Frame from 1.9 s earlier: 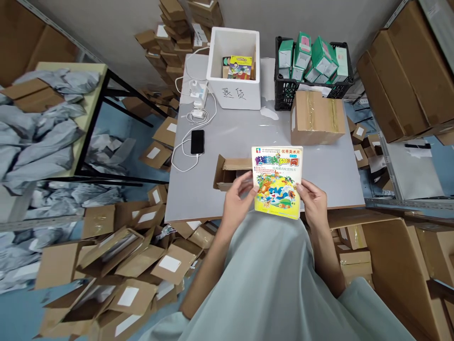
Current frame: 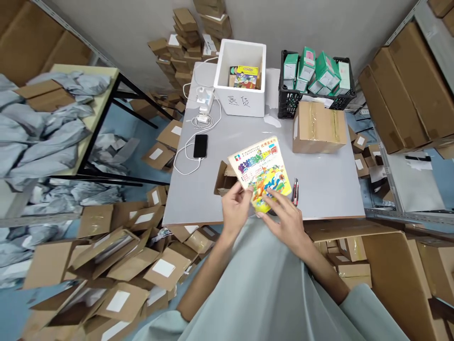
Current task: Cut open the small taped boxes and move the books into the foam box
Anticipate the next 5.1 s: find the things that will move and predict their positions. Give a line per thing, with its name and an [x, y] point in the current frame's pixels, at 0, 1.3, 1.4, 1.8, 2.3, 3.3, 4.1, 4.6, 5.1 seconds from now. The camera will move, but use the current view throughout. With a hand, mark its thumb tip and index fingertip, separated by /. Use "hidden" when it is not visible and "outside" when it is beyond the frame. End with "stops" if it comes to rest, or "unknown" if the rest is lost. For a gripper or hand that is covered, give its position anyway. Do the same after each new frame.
colorful yellow children's book: [260, 173] [263, 177] [264, 181] [264, 188] [259, 181] [273, 187] [279, 199] [273, 187] [283, 185]
left hand: [255, 185]/[255, 182] [263, 194]/[264, 187] [256, 191]/[256, 184] [245, 190]/[249, 182] [253, 189]/[254, 180] [256, 194]/[254, 187] [252, 195]/[249, 192] [262, 193]/[264, 184] [283, 206]/[286, 187]
right hand: [265, 209]/[264, 194] [262, 213]/[259, 197] [267, 208]/[273, 187] [284, 198]/[285, 187] [276, 201]/[278, 184] [286, 197]/[281, 189] [288, 200]/[285, 192] [286, 192]/[283, 182] [279, 205]/[284, 183]

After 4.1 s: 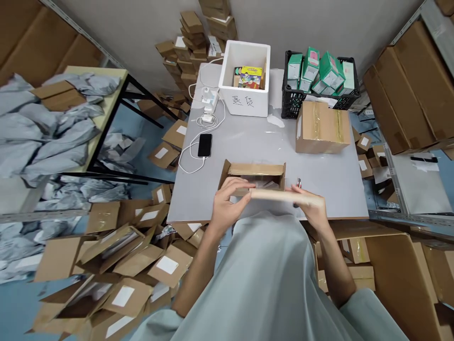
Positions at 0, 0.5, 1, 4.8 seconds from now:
colorful yellow children's book: [282, 197] [277, 185] [288, 189] hidden
opened cardboard box with plastic wrap inside: [253, 177] [253, 177] [253, 177] outside
left hand: [256, 193]/[253, 190] [266, 190]/[268, 182] [286, 204]/[289, 185] outside
right hand: [292, 198]/[289, 190] [290, 190]/[286, 180] [283, 203]/[288, 182] [86, 301]/[116, 291]

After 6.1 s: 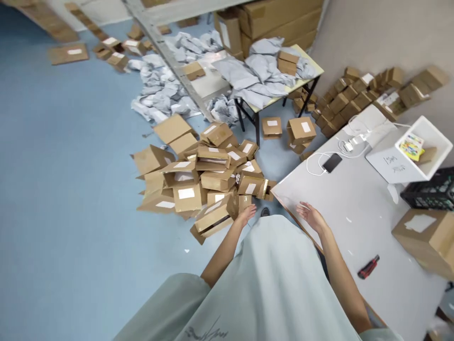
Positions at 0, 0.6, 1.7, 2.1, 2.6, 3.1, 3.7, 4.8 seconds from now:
long taped cardboard box with white labels: [422, 237] [422, 237] [422, 237] [426, 225] [427, 229] [421, 252] [391, 236] [345, 211]
right hand: [305, 204]/[301, 203] [348, 246]/[343, 241] [438, 259]/[443, 264] [430, 249]/[439, 259] [428, 250]/[439, 258] outside [422, 261]/[420, 254] [364, 232]/[361, 228]

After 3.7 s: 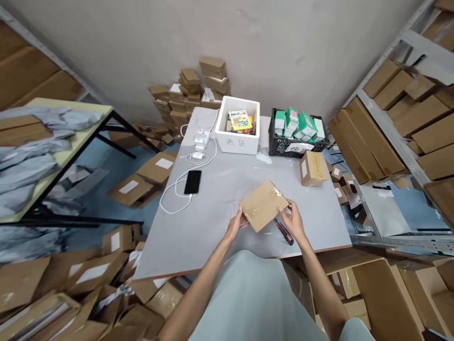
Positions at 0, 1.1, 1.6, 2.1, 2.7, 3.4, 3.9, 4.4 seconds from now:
long taped cardboard box with white labels: [264, 206] [221, 223] [246, 228] [245, 229] [249, 225] [251, 218] [251, 218] [254, 221]
right hand: [280, 209]/[284, 200] [245, 225]/[247, 220] [273, 225]/[272, 223] [284, 233]/[285, 228] [271, 235]/[274, 223] [271, 221]/[272, 219] [267, 231]/[268, 223] [276, 218]/[276, 220]

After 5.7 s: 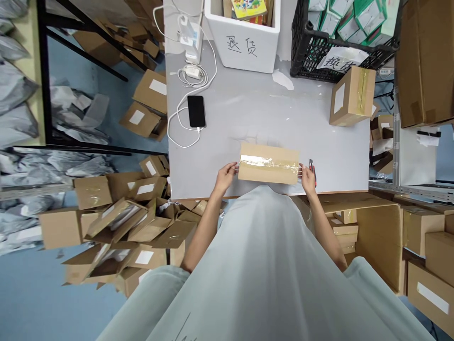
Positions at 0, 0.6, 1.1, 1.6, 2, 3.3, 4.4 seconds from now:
right hand: [300, 166]/[295, 164] [291, 167]/[290, 168] [289, 157]/[290, 169] [298, 161]/[291, 164] [288, 174]/[287, 170] [302, 151]/[300, 162] unknown

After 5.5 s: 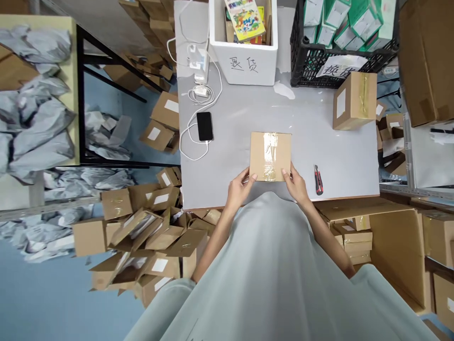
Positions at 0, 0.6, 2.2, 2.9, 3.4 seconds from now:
long taped cardboard box with white labels: [270, 157] [286, 155] [266, 163] [282, 160] [271, 160]
right hand: [283, 170]/[286, 159] [312, 169]/[312, 159] [285, 172]/[284, 167] [285, 178]/[293, 159] [277, 172]/[285, 158]

